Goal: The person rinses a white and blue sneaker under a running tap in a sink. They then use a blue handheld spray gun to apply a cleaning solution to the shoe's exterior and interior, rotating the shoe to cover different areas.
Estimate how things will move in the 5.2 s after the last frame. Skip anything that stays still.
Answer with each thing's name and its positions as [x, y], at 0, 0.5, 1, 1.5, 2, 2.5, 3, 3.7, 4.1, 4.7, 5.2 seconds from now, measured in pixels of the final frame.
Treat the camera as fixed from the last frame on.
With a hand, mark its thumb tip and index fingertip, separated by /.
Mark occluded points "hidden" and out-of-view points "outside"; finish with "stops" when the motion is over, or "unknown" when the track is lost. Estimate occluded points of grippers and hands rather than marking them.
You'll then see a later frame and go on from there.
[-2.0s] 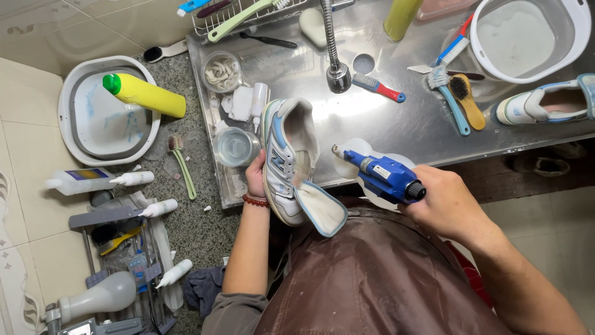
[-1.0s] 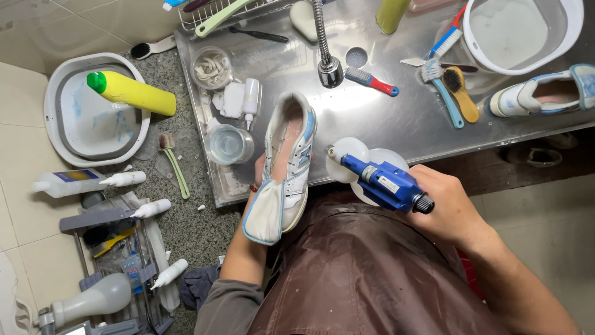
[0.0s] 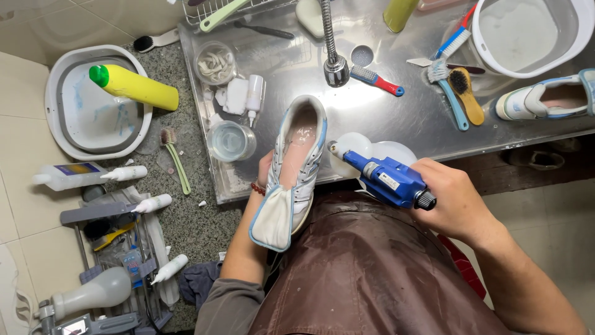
white and blue sneaker: [297, 167] [302, 171] [295, 160] [297, 161] [298, 160] [299, 161] [294, 156] [316, 101] [335, 100] [276, 152] [291, 162]
blue spray gun with white bottle: [385, 178] [385, 174] [389, 172] [383, 170] [383, 172] [391, 161] [399, 155] [404, 155] [413, 157] [415, 184] [397, 198]
left hand: [279, 150]/[293, 145] [283, 148]/[301, 145] [269, 142]/[281, 127] [274, 144]/[283, 128] [276, 145]/[284, 127] [276, 145]/[285, 127] [273, 142]/[280, 123] [300, 123]/[290, 75] [323, 137]/[321, 85] [259, 129]/[270, 114] [266, 145]/[287, 141]
right hand: [408, 204]/[404, 179] [403, 201]/[404, 175] [402, 199]/[405, 174] [401, 198]/[402, 174] [399, 199]/[401, 176] [402, 189]/[408, 171] [409, 185]/[412, 169] [411, 182]/[414, 164] [420, 185]/[426, 170] [414, 212]/[422, 193] [411, 226]/[415, 202]

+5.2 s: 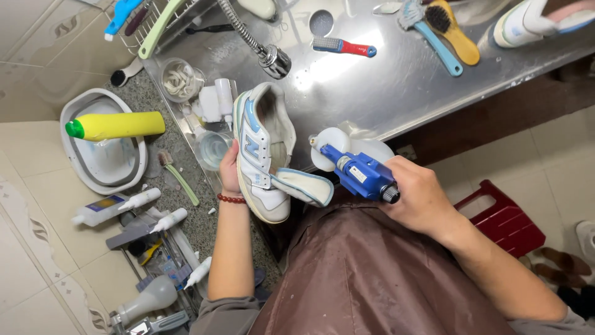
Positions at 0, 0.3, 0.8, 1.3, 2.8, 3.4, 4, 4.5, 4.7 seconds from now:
white and blue sneaker: [263, 152] [272, 147] [265, 142] [263, 141] [255, 143] [251, 142] [244, 137] [251, 136] [255, 136]
blue spray gun with white bottle: [359, 171] [368, 163] [355, 175] [346, 181] [342, 178] [341, 179] [348, 180] [350, 170] [348, 169]
left hand: [234, 142]/[253, 132] [243, 143]/[261, 130] [238, 148]/[251, 128] [238, 149]/[251, 129] [231, 156]/[236, 132] [227, 157]/[231, 134] [222, 151]/[225, 127] [228, 150]/[230, 124] [231, 150]/[234, 124]
right hand: [380, 199]/[378, 173] [394, 184]/[389, 163] [390, 196]/[382, 172] [382, 204]/[374, 178] [377, 200]/[367, 174] [379, 200]/[366, 175] [387, 199]/[371, 176] [382, 188]/[376, 166] [367, 189]/[373, 164]

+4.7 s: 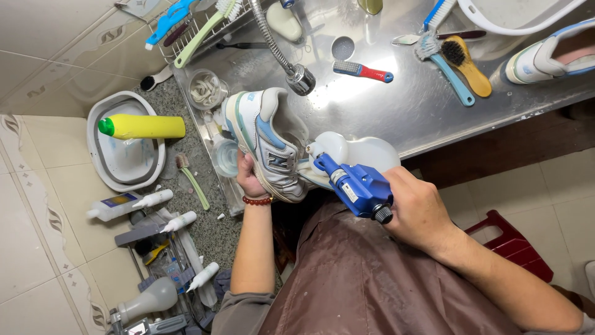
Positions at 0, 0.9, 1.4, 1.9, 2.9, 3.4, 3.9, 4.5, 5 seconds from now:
white and blue sneaker: [269, 145] [273, 147] [276, 148] [278, 151] [282, 153] [283, 154] [289, 159] stops
blue spray gun with white bottle: [356, 181] [355, 175] [357, 173] [359, 167] stops
left hand: [246, 156]/[250, 132] [249, 151]/[255, 128] [252, 152]/[260, 129] [253, 153]/[265, 131] [254, 149]/[275, 134] [255, 149]/[274, 135] [260, 150]/[278, 143] [262, 153]/[285, 148] [263, 152]/[287, 151]
right hand: [373, 201]/[380, 178] [378, 197]/[377, 173] [373, 193]/[376, 170] [375, 190]/[378, 165] [376, 184]/[376, 160] [374, 184]/[377, 161] [372, 188]/[377, 164] stops

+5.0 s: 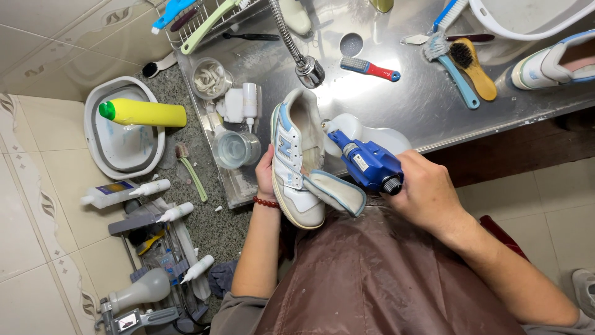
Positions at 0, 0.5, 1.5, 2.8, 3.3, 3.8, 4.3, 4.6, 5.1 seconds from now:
white and blue sneaker: [298, 157] [297, 157] [282, 149] [268, 143] [271, 153] [283, 151] [283, 150] [276, 144] [288, 151]
blue spray gun with white bottle: [368, 160] [368, 162] [417, 150] [497, 126] [443, 125] [426, 130] [420, 159] [433, 163] [433, 163]
left hand: [270, 146]/[295, 146] [269, 145]/[291, 139] [257, 136]/[275, 125] [255, 132]/[240, 115] [256, 141]/[244, 124] [281, 142]/[255, 118] [282, 141]/[255, 116] [283, 147]/[255, 117] [294, 156]/[273, 126]
right hand: [387, 185]/[389, 163] [393, 185]/[388, 165] [407, 192]/[411, 167] [421, 175]/[429, 158] [419, 157]/[431, 146] [406, 145]/[426, 136] [406, 172]/[435, 153] [376, 191]/[378, 182] [346, 142]/[345, 127]

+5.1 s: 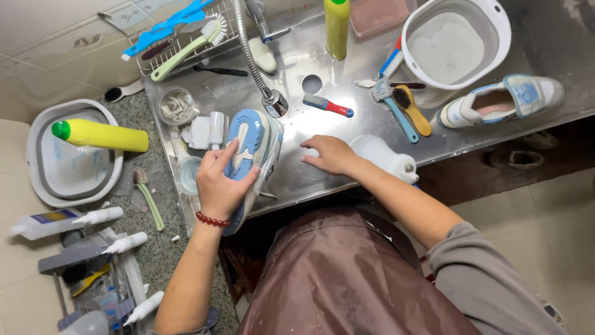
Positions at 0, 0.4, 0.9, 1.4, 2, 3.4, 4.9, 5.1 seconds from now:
white and blue sneaker: [251, 163] [274, 160] [268, 164] [260, 175] [265, 177] [268, 162] [233, 166] [231, 165]
blue spray gun with white bottle: [388, 165] [400, 144] [403, 147] [394, 157] [389, 160] [327, 168] [327, 161] [329, 159]
left hand: [257, 168]/[237, 140] [273, 165]/[251, 140] [271, 165]/[247, 142] [263, 175]/[239, 150] [267, 177]/[244, 152] [259, 143]/[248, 138] [205, 156]/[224, 146] [202, 154]/[222, 145]
right hand: [305, 158]/[304, 145] [398, 167]/[406, 134] [411, 167]/[409, 138] [415, 165]/[414, 137] [397, 154]/[397, 133] [370, 174]/[365, 154] [327, 184]/[342, 172] [333, 185]/[339, 176]

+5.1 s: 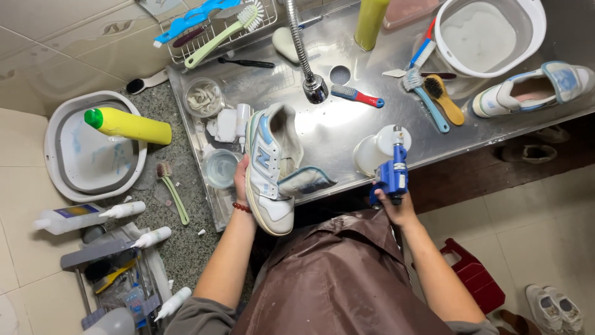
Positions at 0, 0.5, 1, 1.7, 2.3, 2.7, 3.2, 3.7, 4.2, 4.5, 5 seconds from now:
white and blue sneaker: [273, 167] [273, 165] [279, 156] [284, 155] [285, 156] [277, 152] [280, 154] [280, 153] [281, 154] [278, 152] [278, 161]
blue spray gun with white bottle: [388, 164] [406, 158] [367, 208] [372, 193] [376, 187] [388, 196] [386, 193] [379, 198] [379, 193] stops
left hand: [246, 155]/[265, 147] [246, 153]/[267, 142] [254, 146]/[269, 131] [256, 144]/[274, 138] [256, 145]/[274, 138] [248, 142]/[264, 132] [252, 143]/[268, 129] [252, 144]/[269, 134] [252, 146]/[269, 131] [249, 146]/[267, 134] [248, 148]/[268, 139]
right hand: [374, 192]/[379, 182] [391, 183]/[392, 175] [376, 233]/[377, 213] [389, 219]/[390, 198] [395, 214]/[392, 187] [412, 221]/[407, 196] [406, 216]/[406, 193] [401, 217]/[403, 201] [405, 212]/[406, 196] [406, 213]/[407, 196] [407, 209]/[404, 188]

